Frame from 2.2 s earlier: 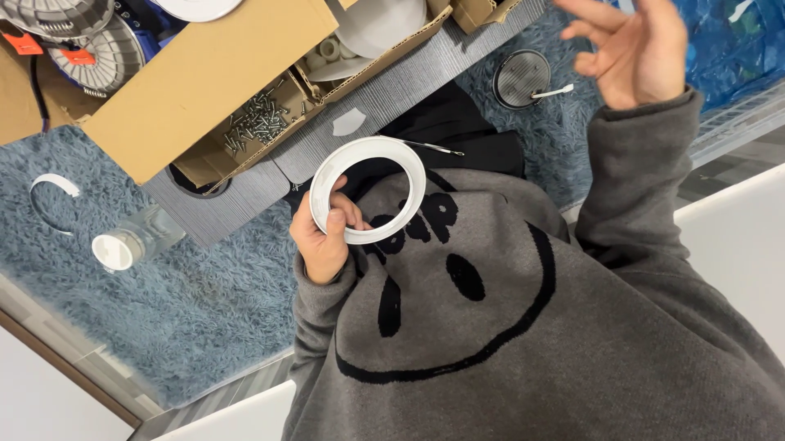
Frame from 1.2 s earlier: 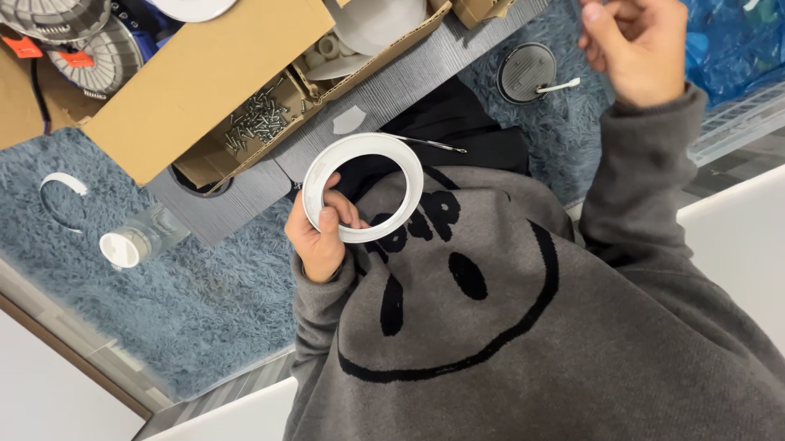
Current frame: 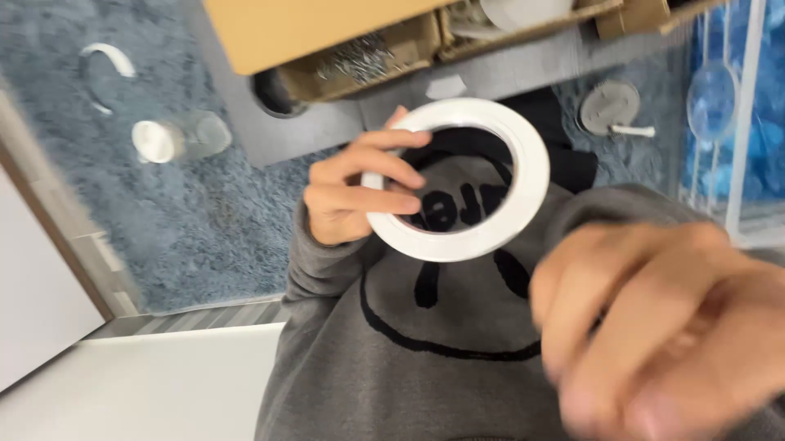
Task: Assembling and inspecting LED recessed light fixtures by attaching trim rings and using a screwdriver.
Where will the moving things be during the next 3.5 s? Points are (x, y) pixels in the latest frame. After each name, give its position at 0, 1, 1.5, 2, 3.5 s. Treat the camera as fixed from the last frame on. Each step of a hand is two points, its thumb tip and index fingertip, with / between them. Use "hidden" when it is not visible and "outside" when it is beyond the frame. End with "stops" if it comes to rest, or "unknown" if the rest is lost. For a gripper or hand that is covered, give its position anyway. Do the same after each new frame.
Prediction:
white trim ring: (456, 179) (401, 88) outside outside hidden
round gray LED housing: (610, 108) (610, 108) (602, 93) (617, 97) (524, 171)
left hand: (395, 209)/(414, 201) (369, 119)/(369, 90) outside outside (458, 157)/(495, 130)
right hand: (613, 397)/(637, 407) (539, 140)/(541, 103) (581, 112)/(612, 89) (592, 110)/(637, 77) (584, 189)/(541, 125)

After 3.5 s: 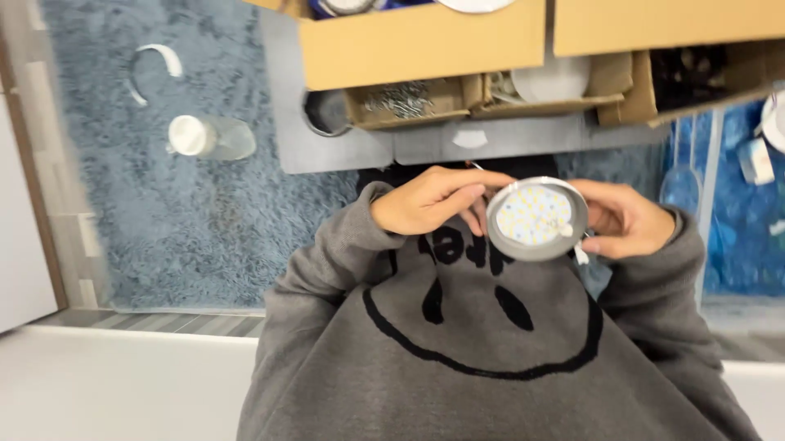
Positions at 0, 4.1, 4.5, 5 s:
round gray LED housing: (536, 219) outside outside hidden
white trim ring: (775, 120) outside (526, 190) (554, 191)
round gray LED housing with white cable: hidden outside (497, 153) (458, 181)
left hand: (485, 194)/(518, 179) (498, 191)/(508, 166) (467, 194)/(480, 120) (426, 184)/(430, 156)
right hand: (582, 246)/(549, 187) outside (534, 166)/(546, 140) (574, 173)/(583, 163)

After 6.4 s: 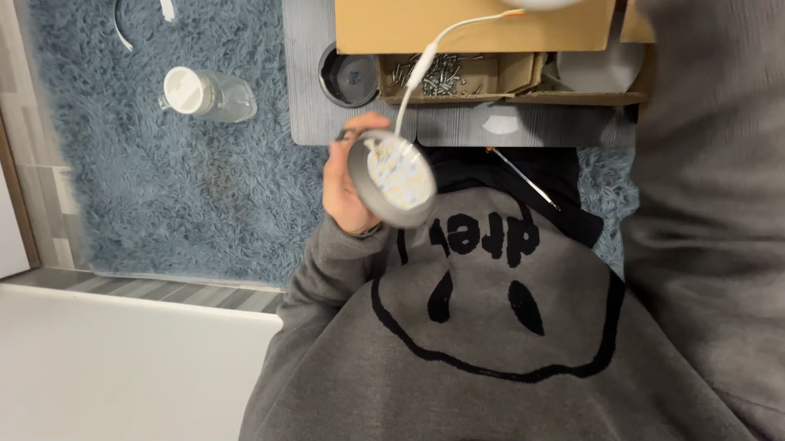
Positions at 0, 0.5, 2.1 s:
left hand: (335, 143)/(385, 127) (326, 162)/(373, 112) unknown

